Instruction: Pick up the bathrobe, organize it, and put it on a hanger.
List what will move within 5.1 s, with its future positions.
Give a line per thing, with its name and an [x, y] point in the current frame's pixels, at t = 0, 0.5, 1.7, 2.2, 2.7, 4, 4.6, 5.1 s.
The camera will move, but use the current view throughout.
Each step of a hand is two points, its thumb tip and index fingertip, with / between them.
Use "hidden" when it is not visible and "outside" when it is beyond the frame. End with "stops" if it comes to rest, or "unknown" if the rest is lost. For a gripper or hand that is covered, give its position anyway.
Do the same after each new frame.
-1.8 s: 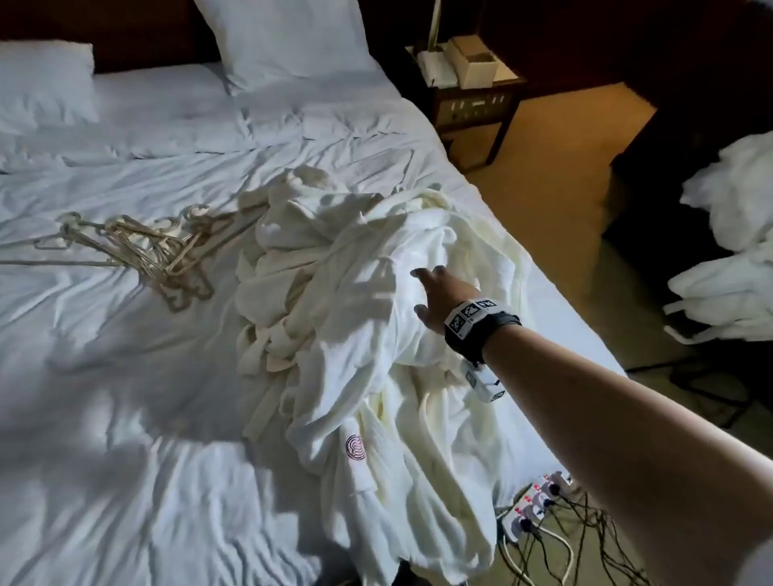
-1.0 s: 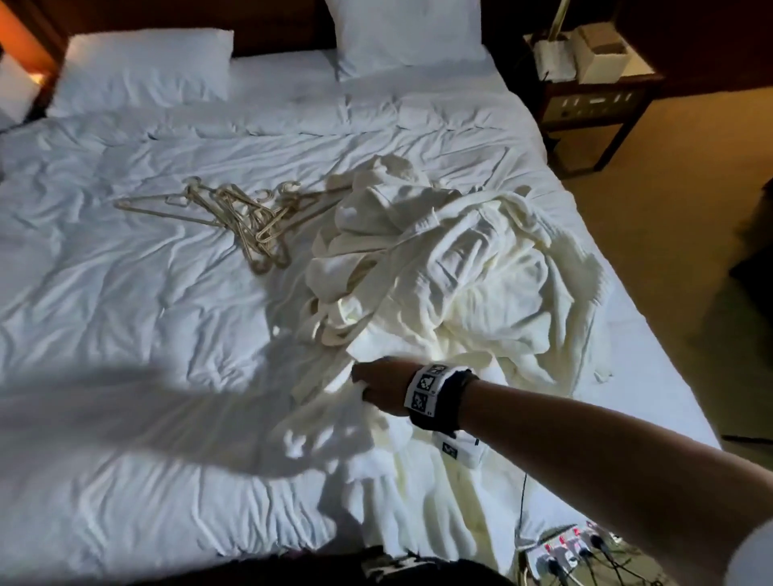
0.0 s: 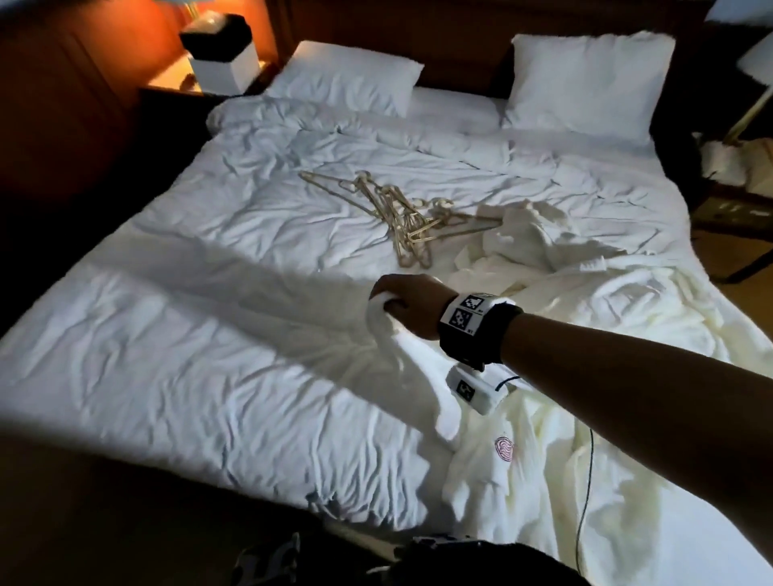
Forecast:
white bathrobe with round logo: hidden hidden [483, 302] outside outside outside hidden hidden

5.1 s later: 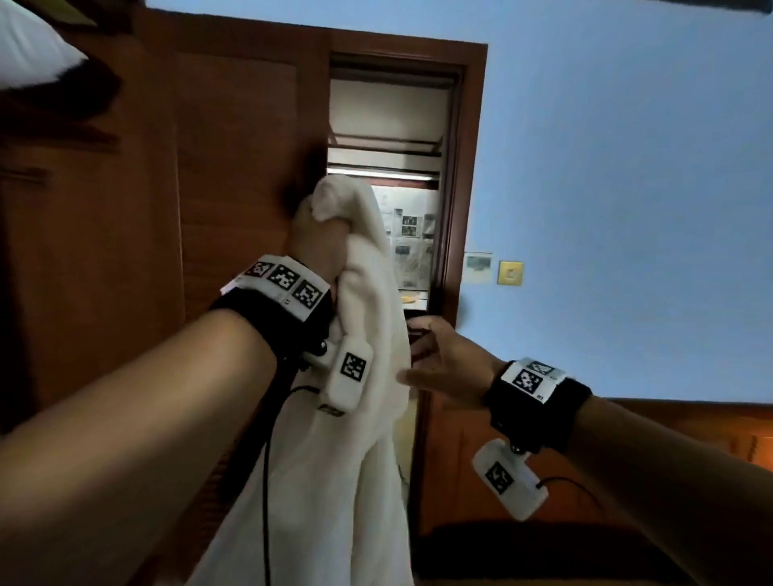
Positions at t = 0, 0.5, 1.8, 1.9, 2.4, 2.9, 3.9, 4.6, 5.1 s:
white bathrobe with round logo: [467, 450] [428, 422] outside outside outside outside outside outside outside
right hand: [389, 380]/[406, 324] [448, 379]/[453, 384] unknown

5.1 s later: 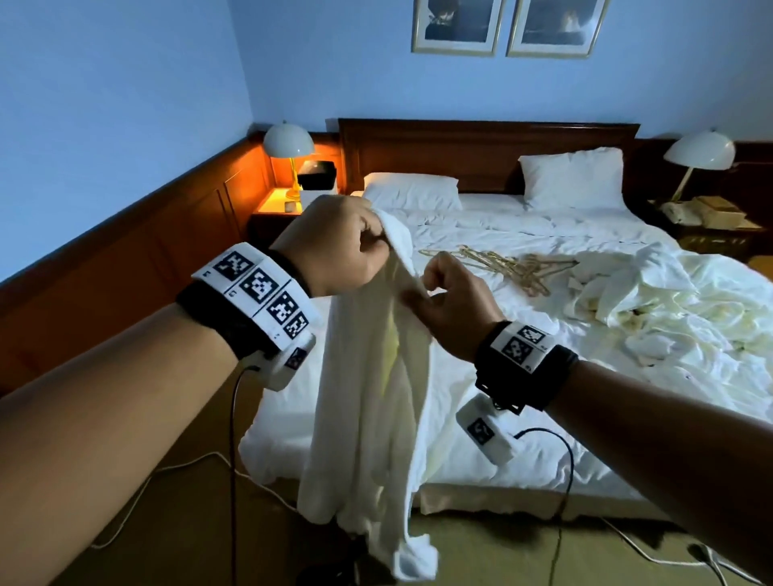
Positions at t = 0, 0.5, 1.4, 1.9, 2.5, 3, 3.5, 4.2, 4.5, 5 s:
white bathrobe with round logo: [374, 393] [399, 407] [463, 404] [522, 392] [496, 246] [454, 308] [468, 329] [471, 336] [453, 336] [440, 352]
left hand: [378, 242]/[356, 257] [336, 255]/[343, 256] [354, 274]/[403, 279] [403, 267]/[432, 259] [418, 171]/[426, 143] [422, 261]/[421, 249] [470, 337]/[467, 333] [484, 379]/[479, 378] [461, 363]/[461, 386] [463, 402]/[450, 410]
right hand: [403, 294]/[425, 293] [465, 279]/[447, 300] [584, 295]/[555, 274] [620, 278]/[596, 246] [559, 181]/[544, 146] [480, 256]/[479, 242] [535, 347]/[538, 345] [547, 382]/[549, 388] [479, 406]/[474, 407] [508, 417]/[520, 412]

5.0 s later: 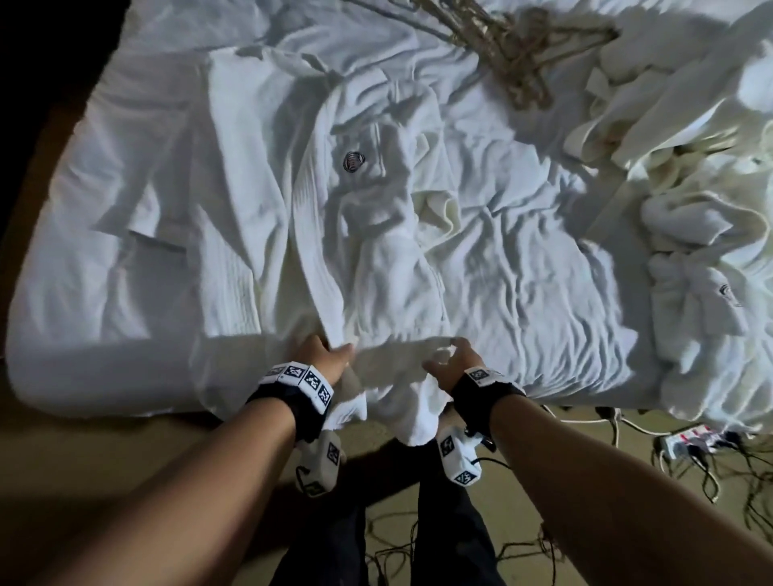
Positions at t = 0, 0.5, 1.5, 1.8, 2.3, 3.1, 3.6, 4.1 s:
white bathrobe with round logo: [320, 248] [331, 240] [358, 179] [361, 181] [391, 183] [333, 189] [307, 210] [255, 188]
left hand: [353, 345]/[333, 350] [308, 330]/[287, 305] [414, 192]/[406, 187] [407, 216]/[397, 198] [438, 238]/[416, 223] [234, 241]/[233, 239] [178, 205]/[151, 235] outside
right hand: [427, 360]/[450, 341] [442, 375]/[455, 359] [489, 171]/[496, 175] [438, 209]/[447, 208] [627, 179]/[632, 185] [369, 206]/[372, 207] [242, 223]/[250, 216] [196, 203]/[214, 185]

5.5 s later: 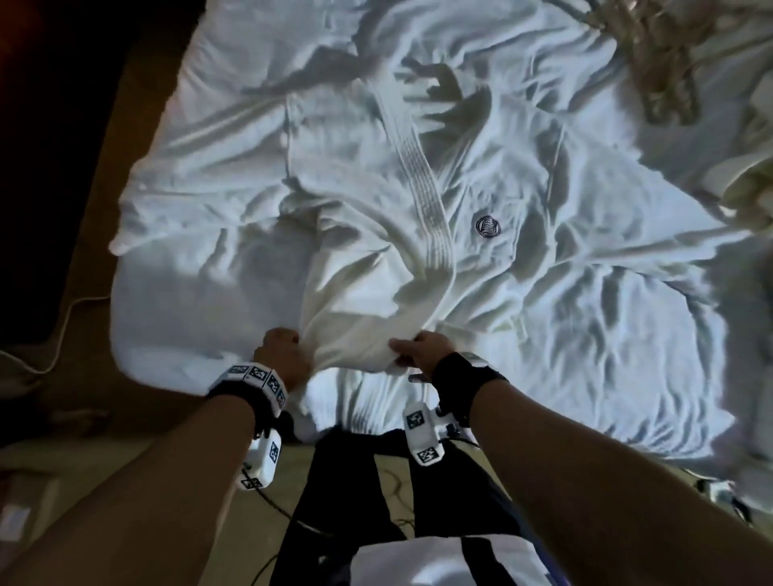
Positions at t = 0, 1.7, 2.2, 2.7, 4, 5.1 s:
white bathrobe with round logo: [405, 248] [395, 244] [395, 244] [395, 244] [395, 244] [411, 211]
beige plastic hanger: [736, 30] [736, 30] [736, 30] hidden hidden [408, 104]
left hand: [314, 358]/[300, 357] [376, 324]/[372, 330] unknown
right hand: [387, 344]/[396, 349] [554, 326]/[550, 312] unknown

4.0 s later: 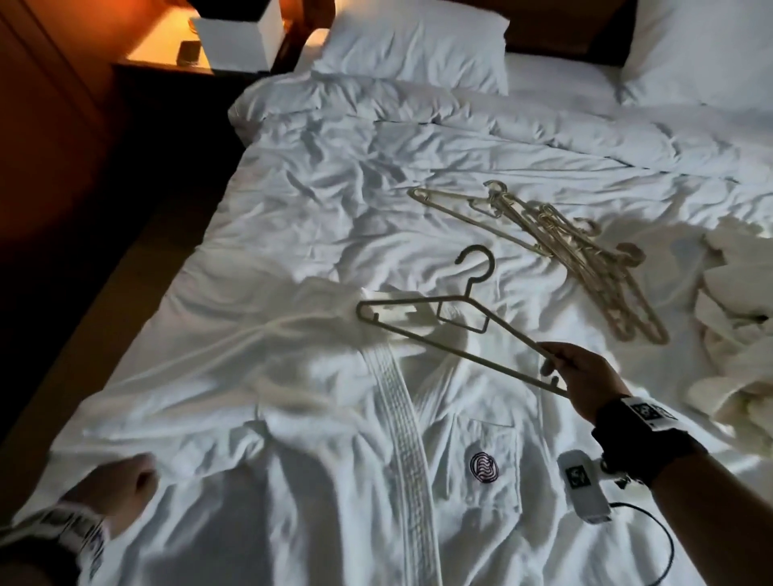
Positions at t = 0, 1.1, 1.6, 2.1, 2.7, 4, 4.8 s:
white bathrobe with round logo: [386, 447] [395, 421] [406, 435] [411, 443] stops
beige plastic hanger: hidden [387, 332] [390, 344] [388, 348] [394, 361] [401, 354] [402, 350]

